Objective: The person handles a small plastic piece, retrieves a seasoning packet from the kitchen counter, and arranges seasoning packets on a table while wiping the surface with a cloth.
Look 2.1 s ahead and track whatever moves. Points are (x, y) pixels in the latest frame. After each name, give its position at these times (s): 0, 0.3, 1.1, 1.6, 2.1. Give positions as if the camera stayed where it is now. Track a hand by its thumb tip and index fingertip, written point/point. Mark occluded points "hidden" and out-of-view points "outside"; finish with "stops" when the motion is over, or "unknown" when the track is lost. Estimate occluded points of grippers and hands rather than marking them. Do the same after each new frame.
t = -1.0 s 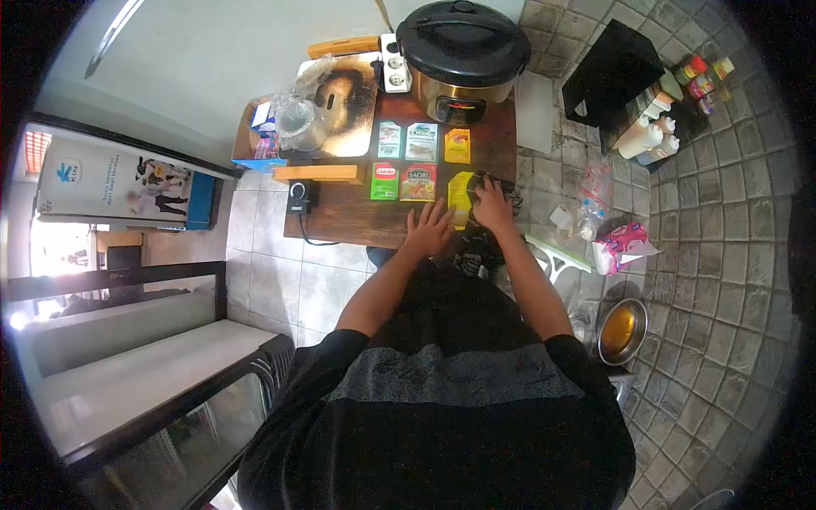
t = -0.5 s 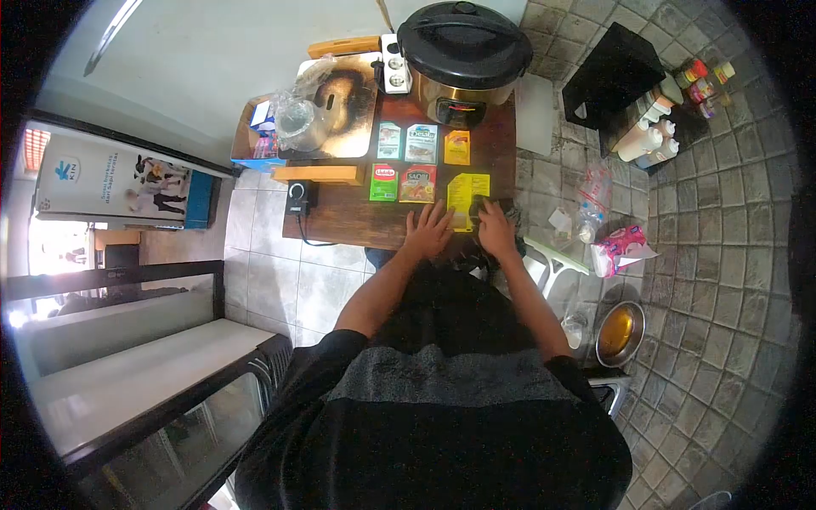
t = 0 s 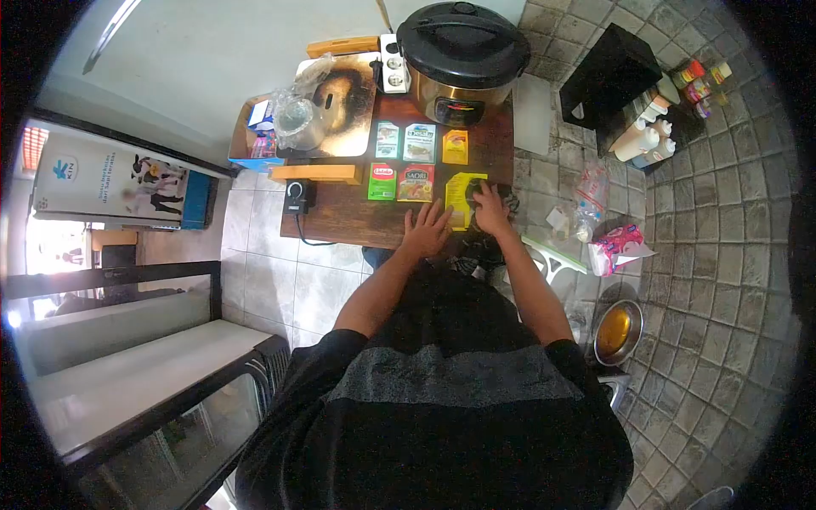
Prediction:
right hand: (480, 207)/(472, 195) (479, 210)/(472, 194) (474, 211)/(476, 193) (477, 210)/(482, 192) (475, 212)/(490, 188)

